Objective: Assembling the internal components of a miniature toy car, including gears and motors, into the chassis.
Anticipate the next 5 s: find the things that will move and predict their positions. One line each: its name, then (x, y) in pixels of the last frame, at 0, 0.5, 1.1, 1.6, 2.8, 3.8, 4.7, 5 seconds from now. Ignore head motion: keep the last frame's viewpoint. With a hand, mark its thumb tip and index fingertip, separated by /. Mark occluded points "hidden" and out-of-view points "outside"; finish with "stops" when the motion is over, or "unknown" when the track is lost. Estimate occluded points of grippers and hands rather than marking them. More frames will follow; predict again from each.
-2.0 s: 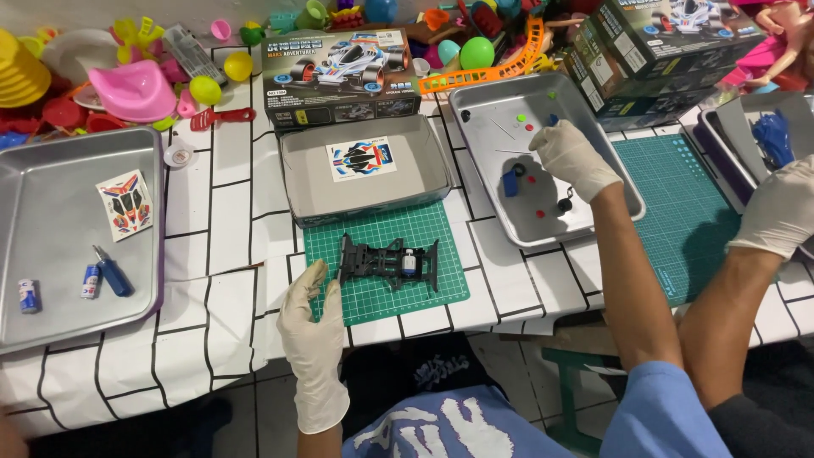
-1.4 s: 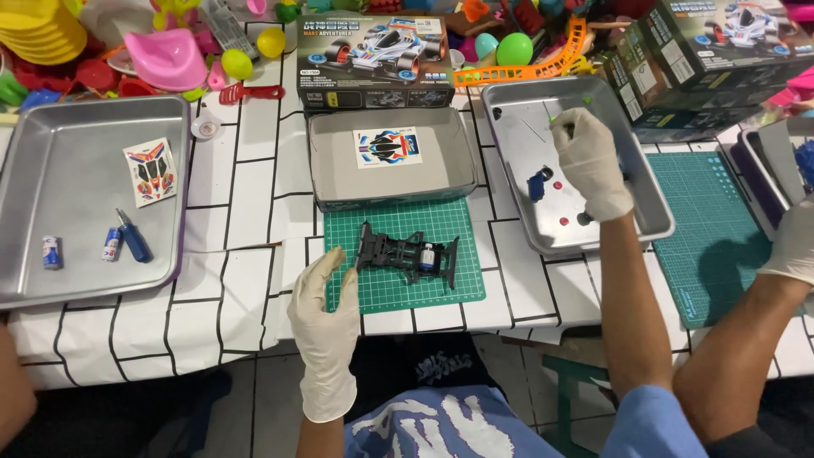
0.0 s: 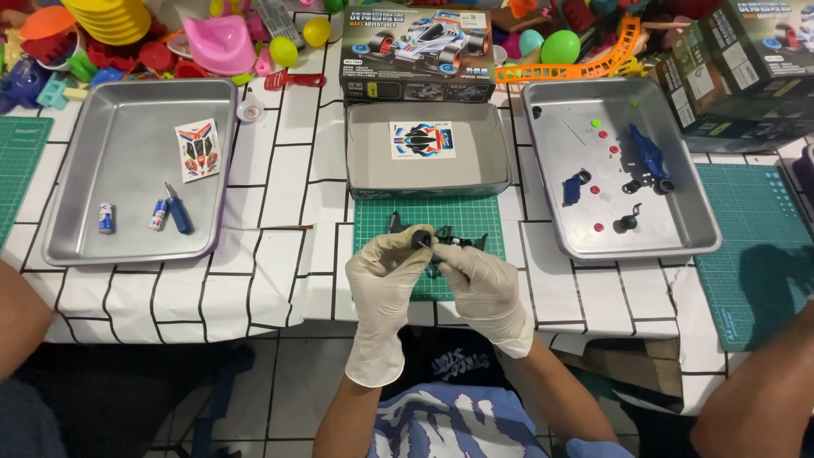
thin metal axle: (434, 253) (429, 257) (429, 257) (433, 262) hidden (468, 277) stops
black toy wheel: (421, 239) (418, 245) (416, 247) (417, 253) (490, 278) (469, 302) stops
left hand: (440, 245)/(422, 232) (435, 252)/(420, 239) (430, 254)/(417, 242) (423, 255)/(412, 247) (450, 266)/(462, 245) (454, 270)/(443, 227) stops
right hand: (442, 260)/(433, 251) (442, 265)/(435, 258) (440, 265)/(433, 260) (450, 271)/(441, 265) (492, 278)/(494, 264) (469, 300)/(466, 297) (471, 296)/(467, 295) (473, 294)/(469, 294)

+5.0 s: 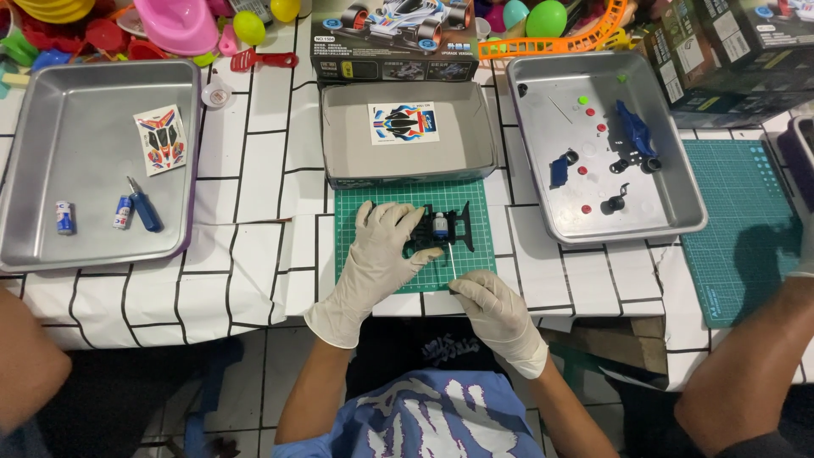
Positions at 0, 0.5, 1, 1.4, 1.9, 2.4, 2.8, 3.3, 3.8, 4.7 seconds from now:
thin metal axle: (452, 260) (453, 260) (452, 259) (452, 259) (449, 244) (445, 243) stops
black toy wheel: (454, 289) (455, 289) (455, 289) (455, 289) (451, 270) stops
small green gear: (582, 99) (582, 99) (582, 99) (582, 99) (582, 99) (582, 99) (582, 99) (524, 142) (457, 191) (435, 225)
left hand: (435, 253)/(425, 209) (436, 254)/(424, 210) (438, 253)/(424, 209) (439, 253)/(424, 210) (440, 260)/(422, 216) (440, 266)/(418, 219) (443, 272)/(426, 223) (462, 284)/(429, 216) (456, 261)/(430, 217) (453, 262)/(425, 222)
right hand: (457, 282)/(454, 283) (455, 281)/(451, 281) (456, 282)/(453, 281) (456, 281)/(454, 281) (451, 271)/(453, 264) (447, 266)/(450, 259) (604, 147)/(601, 173) (600, 99)/(596, 102) (462, 184)/(468, 192) (445, 225)/(446, 222)

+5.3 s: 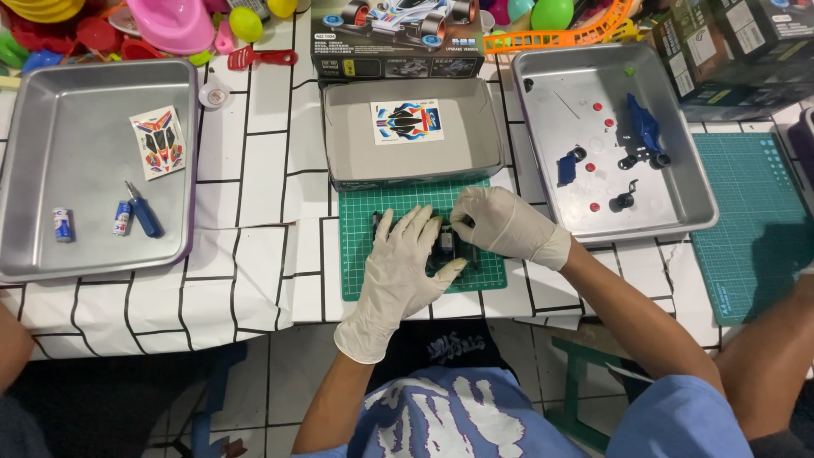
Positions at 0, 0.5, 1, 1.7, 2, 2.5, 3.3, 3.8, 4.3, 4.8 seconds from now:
left hand: (466, 264)/(438, 223) (468, 278)/(447, 269) (467, 281)/(447, 265) (469, 289)/(451, 273) (474, 288)/(457, 263) (443, 240)/(445, 230) (448, 225)/(452, 223) (458, 228)/(462, 225) (457, 241)/(459, 229) (460, 285)/(458, 227)
right hand: (457, 226)/(458, 224) (456, 226)/(455, 224) (454, 227)/(455, 226) (458, 228)/(461, 230) (459, 230)/(464, 232) (454, 227)/(456, 227) (499, 252)/(496, 240) (463, 277)/(464, 270) (470, 275)/(471, 269) (467, 275)/(479, 267)

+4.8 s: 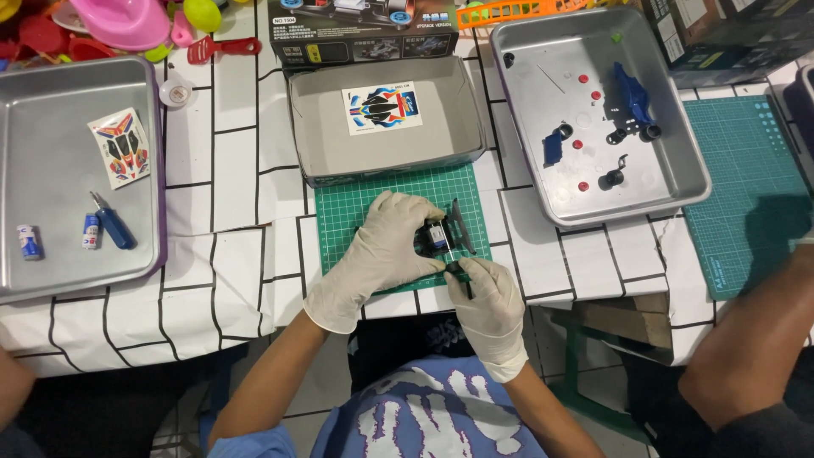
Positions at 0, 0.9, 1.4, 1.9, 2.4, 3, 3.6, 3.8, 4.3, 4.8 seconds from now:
black toy car chassis with motor: (425, 240) (423, 244) (423, 246) (424, 244) (427, 253) stops
black toy wheel: (607, 182) (607, 182) (607, 182) (607, 182) (607, 182) (557, 193) (484, 209) (452, 214) (446, 225) (438, 222)
left hand: (444, 279)/(440, 218) (442, 279)/(441, 225) (438, 278)/(441, 226) (448, 289)/(435, 209) (439, 290)/(437, 232) (451, 294)/(434, 218) (450, 282)/(436, 226) (447, 279)/(441, 233) (444, 279)/(438, 234) (449, 284)/(432, 224)
right hand: (451, 268)/(462, 260) (450, 268)/(467, 263) (442, 268)/(459, 268) (446, 275)/(472, 241) (451, 288)/(453, 218) (573, 199)/(585, 179) (481, 221)/(486, 198) (455, 211)/(451, 205) (451, 218)/(447, 216) (438, 244)/(449, 203)

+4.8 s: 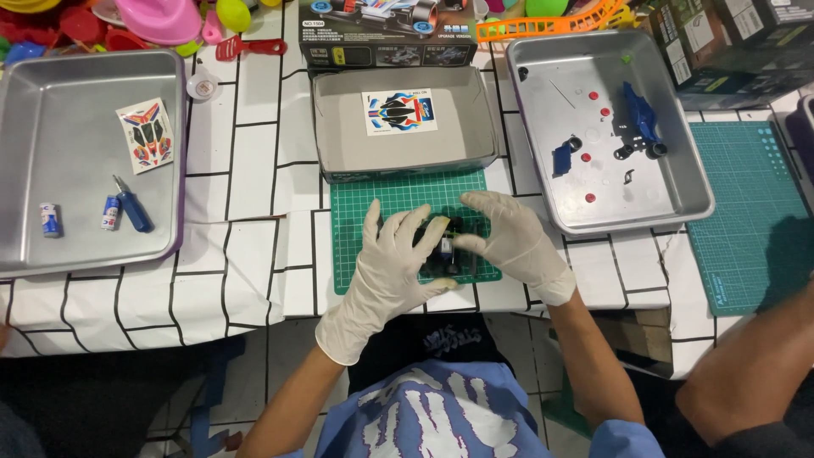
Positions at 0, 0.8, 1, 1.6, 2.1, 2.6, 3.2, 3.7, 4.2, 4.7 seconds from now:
black toy car chassis with motor: (432, 253) (419, 244) (415, 240) stops
black toy tire: (656, 150) (656, 150) (656, 150) hidden hidden (679, 144) (653, 150) (477, 235) (468, 231) (449, 257)
small black wheel hub: (622, 153) (622, 153) (622, 153) (624, 156) (642, 155) (658, 155) hidden hidden (447, 254) hidden
left hand: (456, 283)/(444, 223) (407, 267)/(390, 225) (398, 261)/(378, 222) (401, 264)/(379, 214) (400, 265)/(378, 214) (399, 263)/(379, 216) (405, 270)/(376, 214) (448, 260)/(435, 232) (446, 254)/(431, 226) (452, 267)/(438, 241)
right hand: (448, 243)/(460, 205) (449, 285)/(454, 211) (520, 215)/(531, 179) (626, 149)/(623, 143) (632, 148)/(632, 140) (687, 152)/(673, 139) (654, 152)/(653, 140) (468, 233)/(478, 214) (459, 237)/(463, 212) (446, 265)/(454, 252)

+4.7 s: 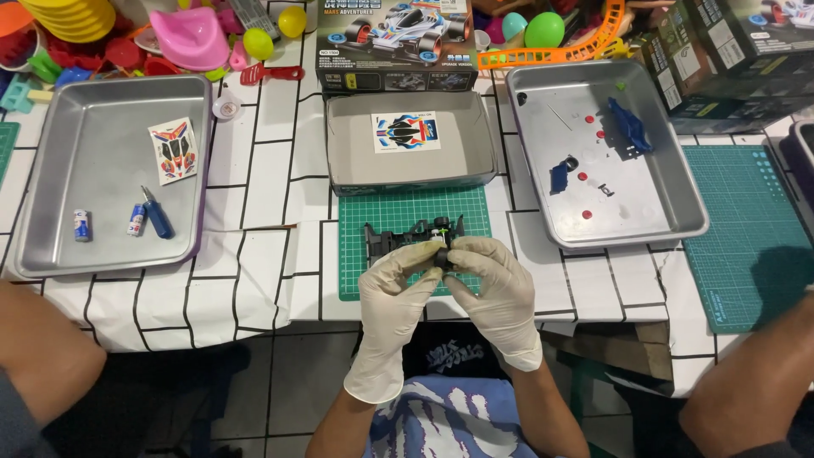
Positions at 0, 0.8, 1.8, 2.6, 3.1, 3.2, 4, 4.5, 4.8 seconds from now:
black toy tire: (444, 258) (451, 263) (453, 288) (438, 306) (444, 283) (491, 260) (596, 198) stops
black toy tire: (571, 163) (571, 163) (571, 163) (571, 163) (571, 163) (571, 163) (580, 124) (566, 133) (555, 140)
small black wheel hub: (521, 98) (521, 98) (521, 98) (521, 98) (521, 98) (521, 98) (521, 98) (530, 87) (536, 135)
left hand: (448, 271)/(436, 246) (449, 275)/(440, 254) (457, 296)/(444, 277) (444, 313)/(435, 292) (449, 294)/(436, 266) (449, 295)/(430, 253) (392, 302)/(386, 270) (402, 307)/(400, 275) (425, 278)/(425, 251)
right hand: (444, 269)/(450, 255) (444, 273)/(454, 260) (457, 312)/(456, 288) (433, 314)/(440, 293) (449, 285)/(455, 271) (487, 267)/(494, 250) (568, 134)/(569, 127) (535, 92)/(532, 91) (529, 145)/(530, 127)

